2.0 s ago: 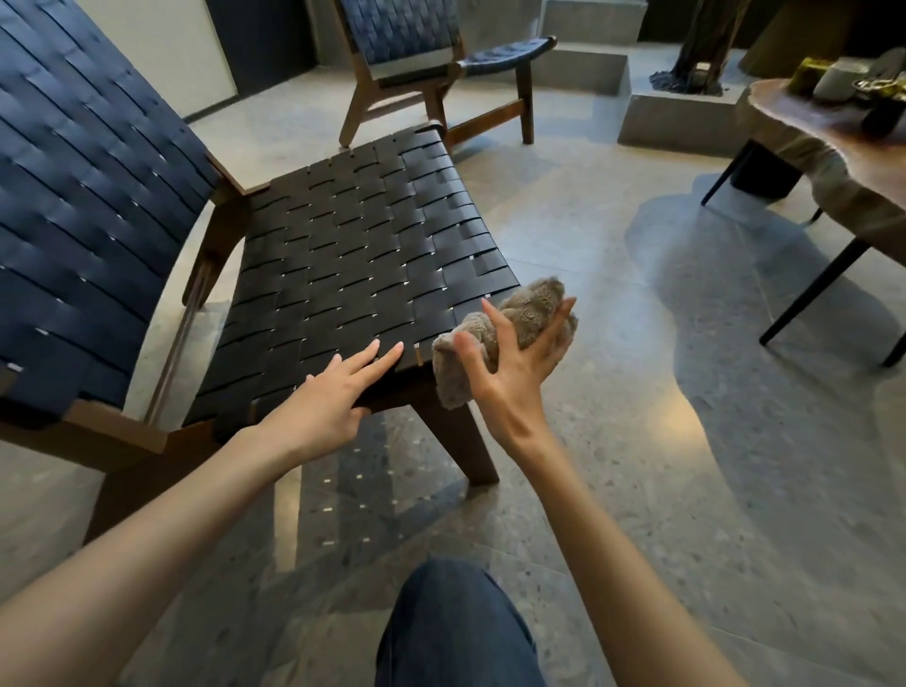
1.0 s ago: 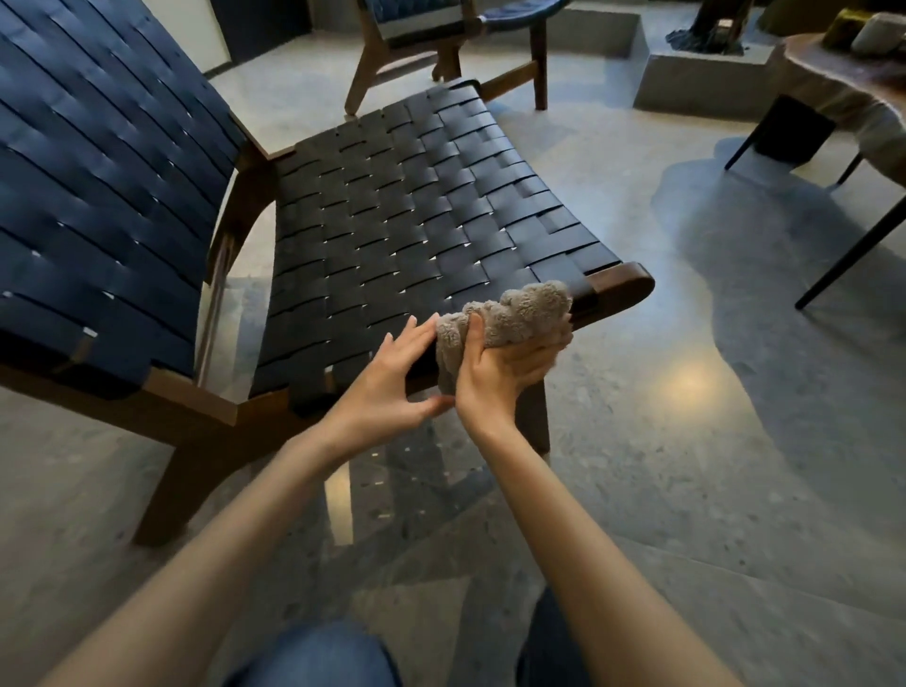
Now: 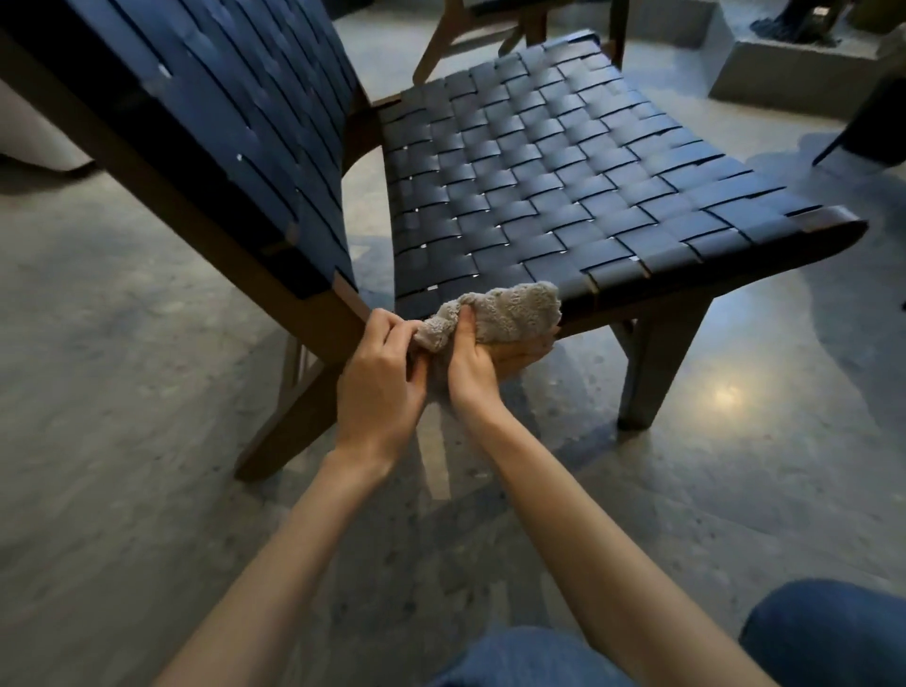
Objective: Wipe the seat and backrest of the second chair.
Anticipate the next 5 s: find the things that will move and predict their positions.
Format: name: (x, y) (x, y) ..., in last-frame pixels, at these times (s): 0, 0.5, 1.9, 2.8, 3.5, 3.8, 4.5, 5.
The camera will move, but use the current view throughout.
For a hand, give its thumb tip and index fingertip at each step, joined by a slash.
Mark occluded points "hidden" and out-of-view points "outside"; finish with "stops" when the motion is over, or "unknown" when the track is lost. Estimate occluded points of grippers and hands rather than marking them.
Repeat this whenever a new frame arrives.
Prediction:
gray fluffy cloth: (495, 314) (394, 366) outside outside (276, 282) (331, 346) (265, 495) (284, 472)
left hand: (423, 352)/(423, 332) (340, 376)/(341, 361) outside outside (262, 300)/(228, 289) (321, 358)/(305, 349) (243, 470)/(231, 461) (245, 455)/(242, 428)
right hand: (457, 305)/(464, 330) (386, 388)/(443, 356) outside outside (314, 285)/(307, 260) (368, 359)/(360, 335) (335, 460)/(344, 450) (303, 477)/(275, 463)

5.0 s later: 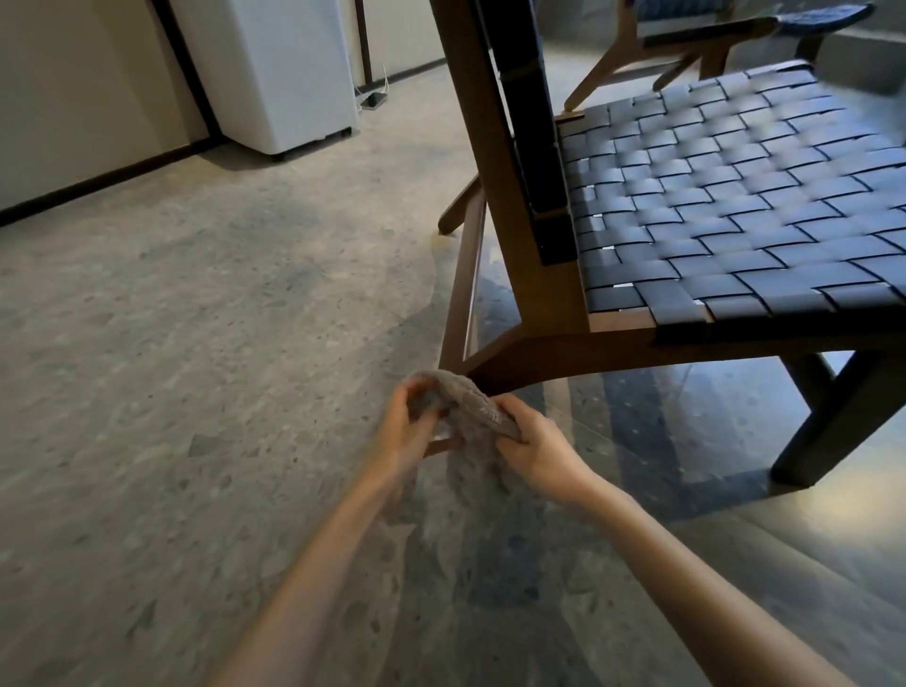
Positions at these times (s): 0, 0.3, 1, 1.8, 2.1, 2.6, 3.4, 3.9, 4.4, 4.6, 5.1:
gray fluffy cloth: (471, 422) (489, 424) (525, 362) (433, 411) (488, 363) (470, 372) (467, 388) (548, 337) (664, 332) (701, 333) (886, 324)
left hand: (439, 400)/(436, 377) (449, 383)/(456, 377) (517, 351)/(519, 317) (423, 414)/(417, 384) (491, 370)/(480, 335) (469, 384)/(460, 350) (468, 391)/(455, 371) (616, 362)/(615, 329) (690, 337)/(703, 300) (738, 335)/(758, 300) outside
right hand: (487, 431)/(475, 410) (518, 409)/(515, 393) (532, 373)/(565, 362) (442, 422)/(439, 411) (513, 385)/(510, 377) (491, 397)/(492, 381) (490, 401)/(487, 382) (611, 370)/(612, 353) (734, 355)/(746, 345) (778, 355)/(791, 351) outside

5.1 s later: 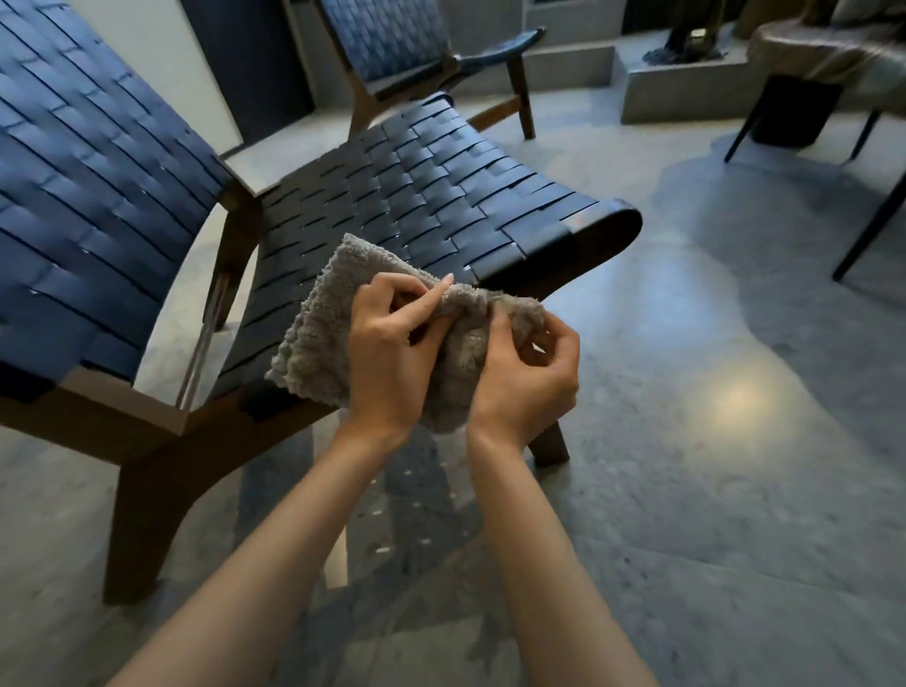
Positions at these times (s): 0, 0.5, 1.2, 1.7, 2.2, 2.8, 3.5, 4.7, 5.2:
gray fluffy cloth: (411, 333) (546, 256) (526, 360) (501, 348) (528, 413) (536, 428) (508, 358) (526, 401) (479, 357)
left hand: (448, 307)/(442, 271) (545, 244)/(524, 188) (509, 386)/(487, 341) (492, 348)/(465, 335) (522, 413)/(504, 392) (535, 431)/(526, 413) (494, 354)/(465, 330) (507, 399)/(516, 397) (446, 372)/(473, 370)
right hand: (504, 301)/(531, 307) (592, 230)/(620, 186) (563, 318)/(576, 294) (510, 333)/(513, 308) (538, 406)/(534, 372) (549, 425)/(534, 393) (524, 348)/(519, 309) (541, 390)/(541, 361) (484, 345)/(482, 325)

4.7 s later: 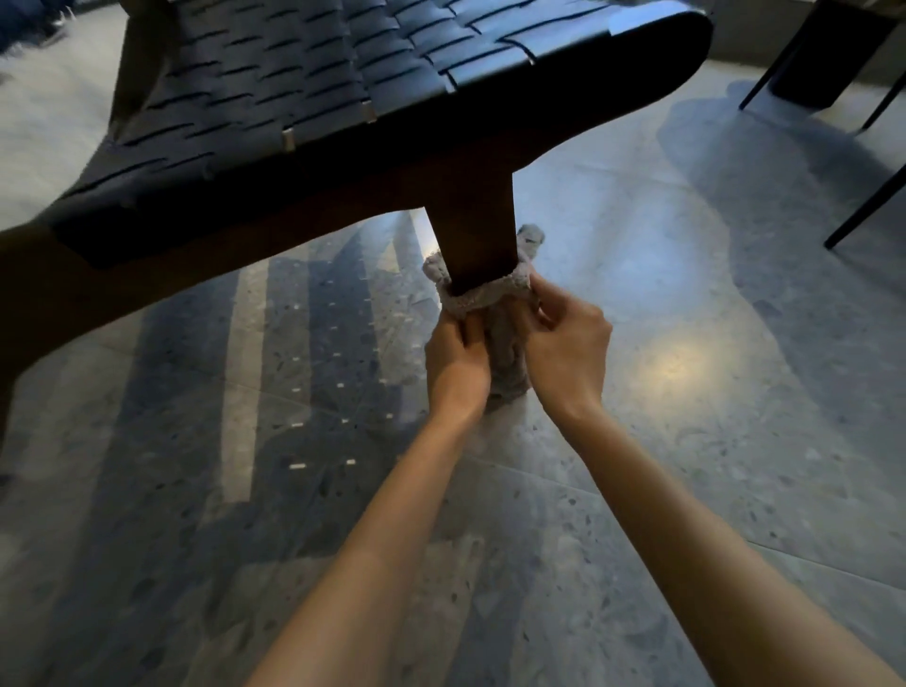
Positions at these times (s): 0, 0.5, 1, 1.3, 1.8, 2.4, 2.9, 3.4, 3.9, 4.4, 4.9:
gray fluffy cloth: (493, 309) (442, 217) (436, 241) outside hidden hidden hidden hidden hidden hidden hidden
left hand: (469, 304)/(480, 306) (393, 239)/(431, 238) (391, 219)/(399, 220) outside/(330, 18) unknown
right hand: (515, 295)/(520, 259) (452, 196)/(453, 164) (443, 195)/(432, 164) outside unknown

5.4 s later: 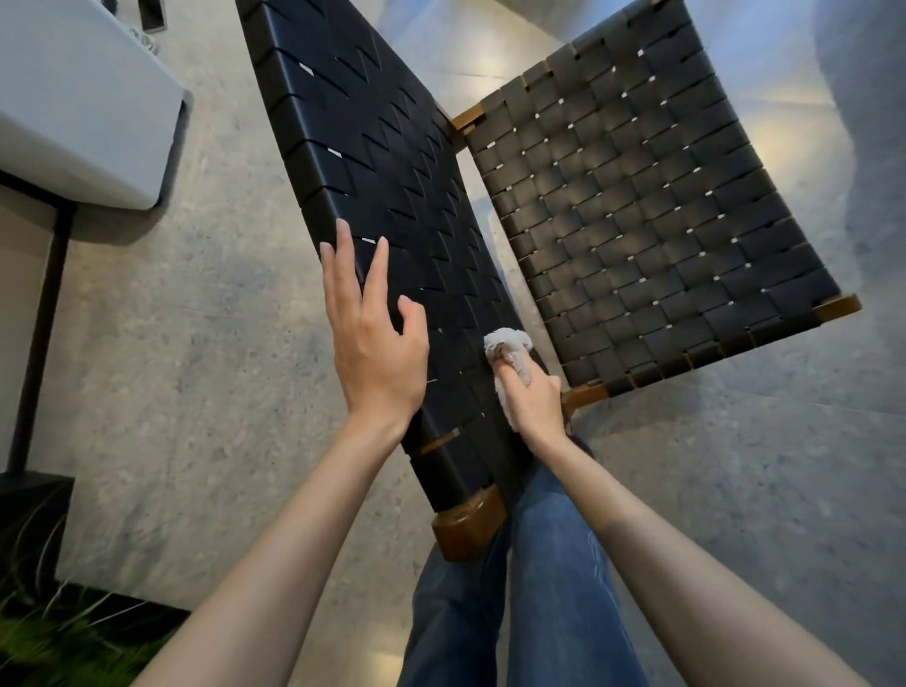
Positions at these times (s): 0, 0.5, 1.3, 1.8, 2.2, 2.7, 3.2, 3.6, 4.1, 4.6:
gray fluffy cloth: (507, 360) (422, 312) (426, 314) (440, 249) (469, 267) (333, 125) (449, 215) (400, 168) (414, 191) (378, 220)
left hand: (401, 287)/(380, 231) (340, 283)/(331, 228) (345, 243)/(328, 195) (335, 180)/(291, 128) (339, 185)/(296, 138) (264, 147)/(253, 121) (305, 124)/(267, 88) (341, 162)/(280, 100) (343, 168)/(282, 107) (425, 343)/(356, 292)
right hand: (501, 357)/(496, 349) (404, 319)/(397, 275) (421, 322)/(403, 310) (427, 256)/(441, 232) (461, 266)/(472, 264) (310, 135)/(303, 91) (440, 216)/(450, 212) (393, 192)/(387, 145) (410, 208)/(399, 165) (358, 223)/(340, 174)

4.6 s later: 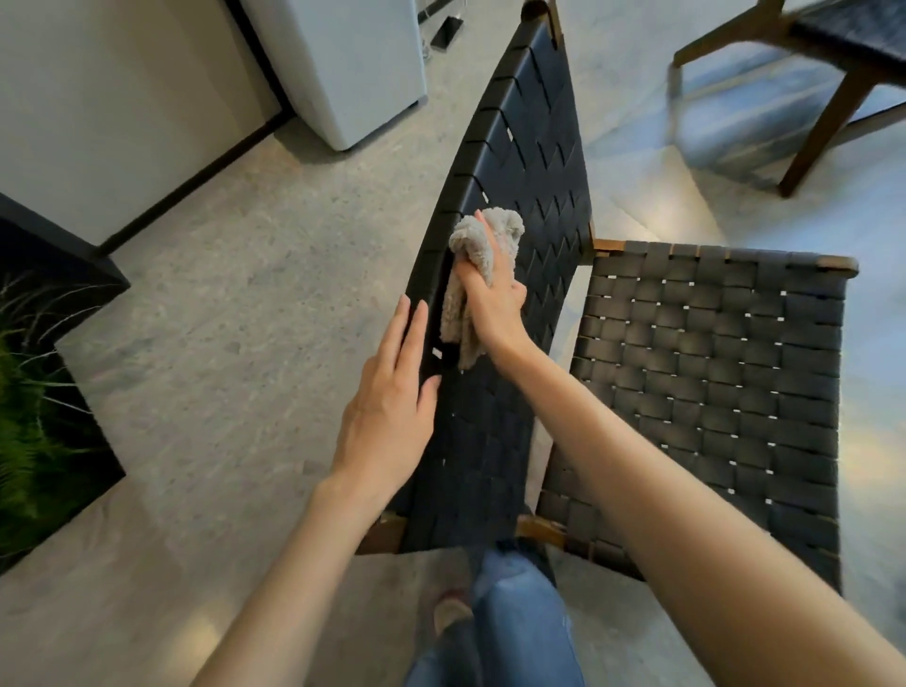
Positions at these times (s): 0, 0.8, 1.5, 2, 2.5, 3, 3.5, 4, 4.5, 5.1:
gray fluffy cloth: (478, 262) (484, 255) (543, 332) (502, 342) (538, 383) (482, 383) (527, 408) (502, 427) (523, 449) (479, 471)
left hand: (442, 371)/(422, 295) (386, 493)/(339, 497) (441, 518)/(376, 546) (446, 525)/(385, 550) (450, 529)/(401, 561) (452, 527)/(400, 559) (450, 528)/(396, 554) (449, 529)/(393, 550) (449, 521)/(388, 542) (441, 551)/(397, 554)
right hand: (463, 253)/(477, 213) (468, 265)/(488, 220) (533, 340)/(552, 312) (491, 362)/(485, 315) (523, 399)/(533, 366) (469, 406)/(463, 353) (513, 425)/(525, 394) (482, 450)/(479, 418) (507, 470)/(508, 447) (470, 497)/(446, 471)

